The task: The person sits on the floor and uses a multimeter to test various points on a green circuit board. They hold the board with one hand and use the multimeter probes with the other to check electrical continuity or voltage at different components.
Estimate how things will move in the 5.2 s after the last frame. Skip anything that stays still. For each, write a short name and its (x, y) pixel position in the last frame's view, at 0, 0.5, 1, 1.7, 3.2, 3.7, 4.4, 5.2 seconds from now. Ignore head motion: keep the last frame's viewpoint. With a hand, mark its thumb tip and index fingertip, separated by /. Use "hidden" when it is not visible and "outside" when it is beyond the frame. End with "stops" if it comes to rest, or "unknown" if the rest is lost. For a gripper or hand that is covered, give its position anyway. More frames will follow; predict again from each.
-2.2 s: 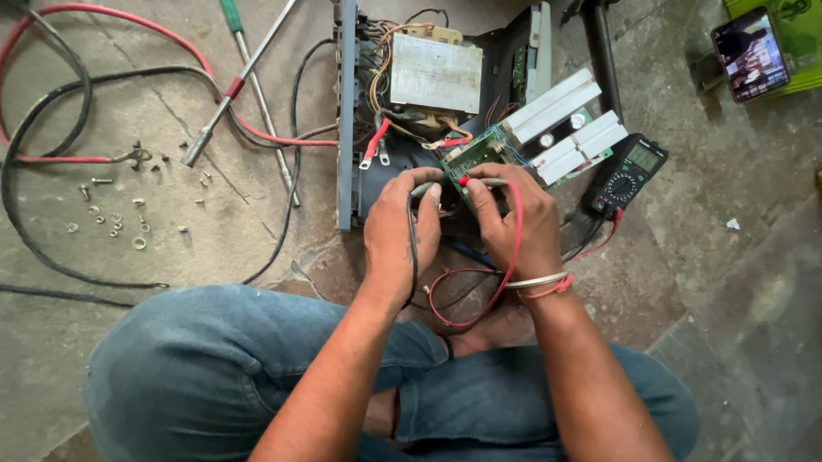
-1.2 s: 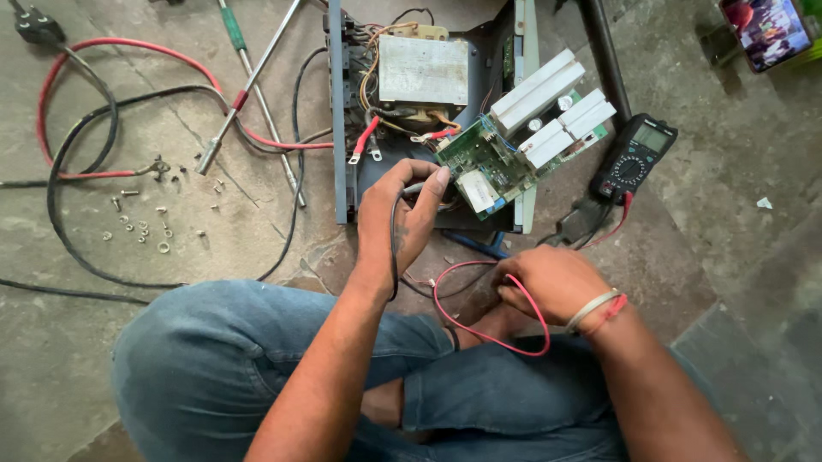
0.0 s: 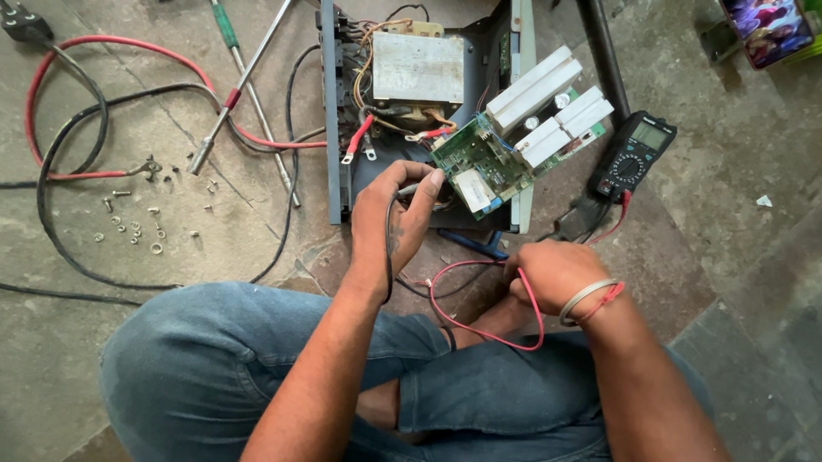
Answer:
red multimeter probe: hidden hidden hidden hidden hidden (562, 213) (543, 202) (539, 203)
black multimeter probe: (411, 189) (412, 187) (412, 189) (414, 188) (412, 190) (425, 202) stops
left hand: (437, 175)/(431, 175) (438, 174)/(429, 174) (437, 174)/(431, 174) (439, 175)/(432, 173) (437, 175)/(429, 173) (460, 187)/(452, 188) (452, 180)/(445, 176) (451, 177)/(443, 175)
right hand: (523, 288)/(515, 281) (521, 290)/(517, 284) (523, 282)/(529, 274) (513, 281)/(528, 270) (504, 279)/(519, 268) (549, 217)/(551, 213) (542, 213)/(533, 192) (533, 209)/(526, 193)

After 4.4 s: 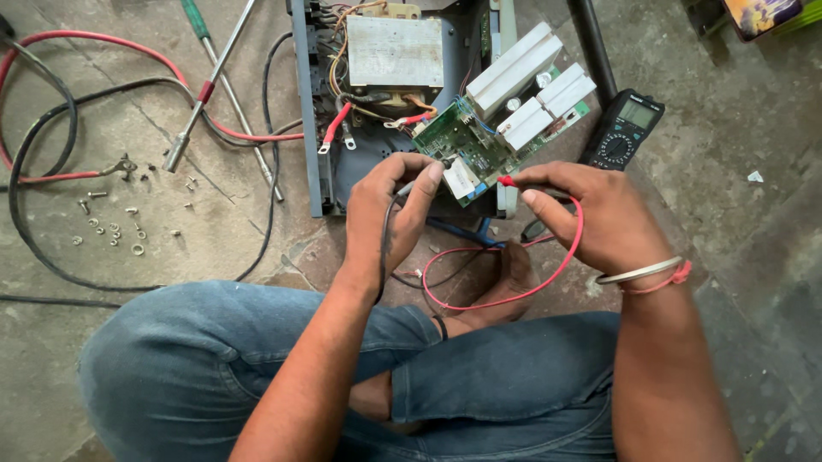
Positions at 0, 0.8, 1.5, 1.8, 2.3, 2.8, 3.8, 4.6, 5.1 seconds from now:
red multimeter probe: (529, 187) (525, 188) (523, 188) (521, 185) (504, 173) (506, 165) (506, 161) (619, 122) (617, 125)
black multimeter probe: (411, 186) (406, 186) (407, 185) (406, 185) (405, 185) (405, 187) (406, 184) (426, 211) (437, 228)
left hand: (436, 168)/(429, 164) (434, 165)/(427, 164) (434, 163)/(427, 162) (432, 163)/(425, 162) (432, 165)/(425, 161) (432, 166)/(425, 162) (429, 163)/(424, 160) (414, 177)/(423, 166) (429, 185)/(449, 180)
right hand: (529, 198)/(519, 178) (520, 195)/(512, 179) (521, 195)/(513, 179) (515, 193)/(510, 178) (492, 180)/(492, 163) (495, 173)/(501, 162) (493, 170)/(498, 161) (597, 129)/(585, 123) (598, 99)/(600, 79)

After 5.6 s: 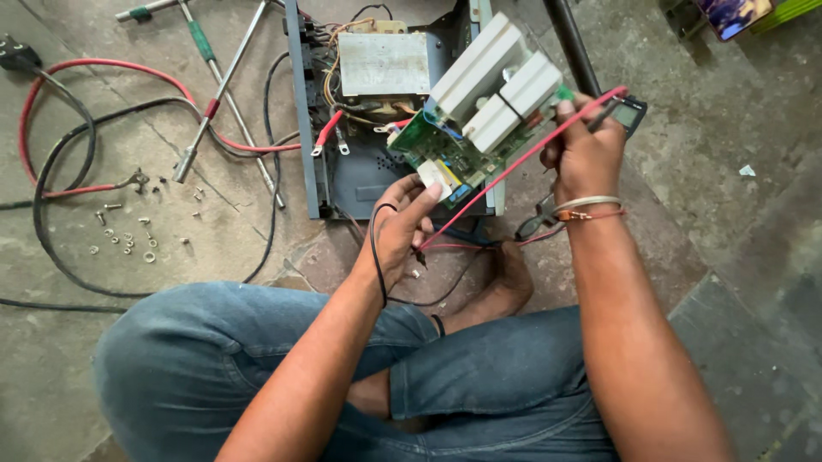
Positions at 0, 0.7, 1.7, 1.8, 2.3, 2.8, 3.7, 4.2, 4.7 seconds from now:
green circuit board with heat sinks: (480, 115) (492, 94) (482, 97) (480, 95) (476, 100) (477, 99) (486, 151) (473, 162) (478, 161)
red multimeter probe: (593, 122) (611, 130) (587, 137) (588, 138) (584, 137) (580, 142) hidden hidden hidden
black multimeter probe: (416, 252) hidden (397, 225) (398, 227) (397, 227) hidden hidden hidden (329, 218)
left hand: (433, 190)/(429, 177) (436, 186)/(408, 140) (423, 181)/(405, 151) (418, 179)/(396, 144) (421, 185)/(400, 132) (428, 186)/(403, 129) (375, 173)/(338, 125) (379, 163)/(337, 101) (309, 133)/(386, 156)
right hand: (563, 103)/(557, 98) (582, 102)/(582, 99) (565, 110)/(553, 101) (566, 109)/(553, 98) (558, 118)/(548, 110) (583, 106)/(563, 107) (606, 141)/(555, 79) (550, 128)/(505, 106) (547, 126)/(516, 105)

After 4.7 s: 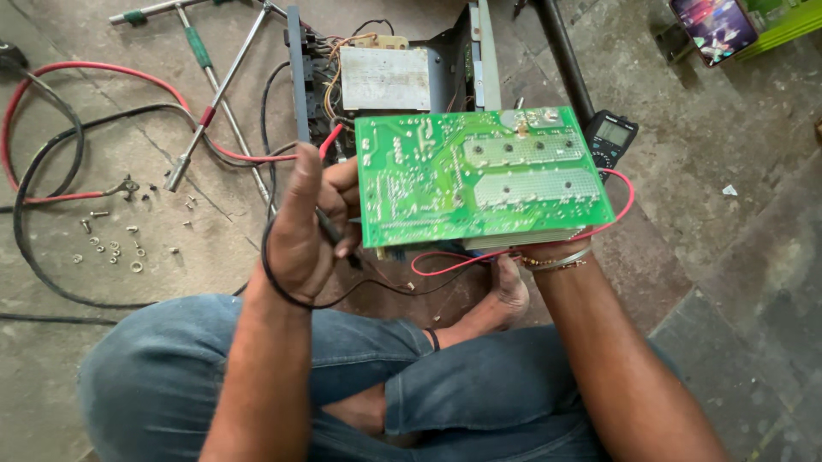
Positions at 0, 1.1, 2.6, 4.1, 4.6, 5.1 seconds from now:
green circuit board with heat sinks: (478, 177) (457, 199) (455, 176) (478, 167) stops
red multimeter probe: hidden (576, 164) (577, 151) (589, 145) (578, 143) (594, 139)
black multimeter probe: (331, 232) (337, 251) (366, 248) hidden hidden hidden
left hand: (314, 148)/(389, 171) (366, 175)/(380, 185) (383, 174)/(393, 160) (418, 189)/(408, 152) (413, 183)/(406, 152) (407, 177)/(399, 156)
right hand: (547, 145)/(516, 124) (539, 145)/(524, 115) (537, 130)/(527, 131) (550, 135)/(552, 132) (546, 135)/(547, 134) (563, 131)/(564, 134)

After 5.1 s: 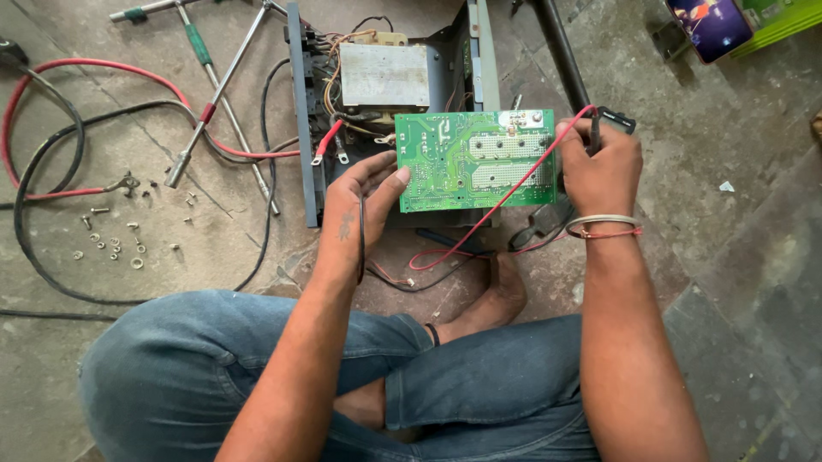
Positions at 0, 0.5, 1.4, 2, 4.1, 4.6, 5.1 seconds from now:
red multimeter probe: (595, 135) (456, 252) (507, 261) (515, 201) hidden hidden hidden
black multimeter probe: hidden hidden (457, 280) (358, 178) (380, 182) stops
left hand: (407, 170)/(399, 150) (335, 185)/(395, 178) (450, 289)/(467, 235) (395, 167)/(393, 137) (410, 175)/(405, 154) stops
right hand: (565, 126)/(566, 129) (416, 245)/(400, 221) (480, 278)/(466, 274) (527, 178)/(476, 185) unknown

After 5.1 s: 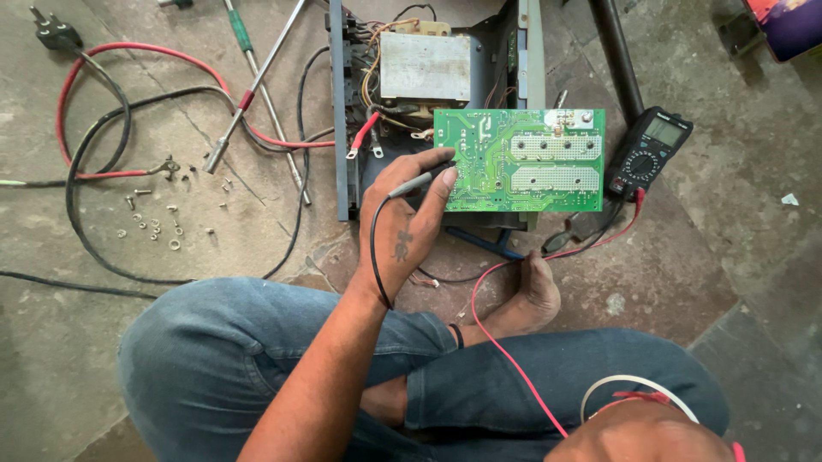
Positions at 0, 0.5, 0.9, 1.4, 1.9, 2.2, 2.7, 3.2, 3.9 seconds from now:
red multimeter probe: hidden hidden hidden (622, 207) (513, 203) (496, 197) stops
black multimeter probe: (420, 180) (422, 178) (423, 179) (411, 179) (397, 174) stops
left hand: (452, 173)/(447, 151) (453, 173)/(449, 151) (454, 173)/(449, 151) (443, 173)/(438, 155) (431, 168)/(430, 152) stops
right hand: outside outside outside (619, 206)/(605, 188) (504, 213)/(503, 184) (487, 205)/(486, 179) (479, 200)/(480, 176) stops

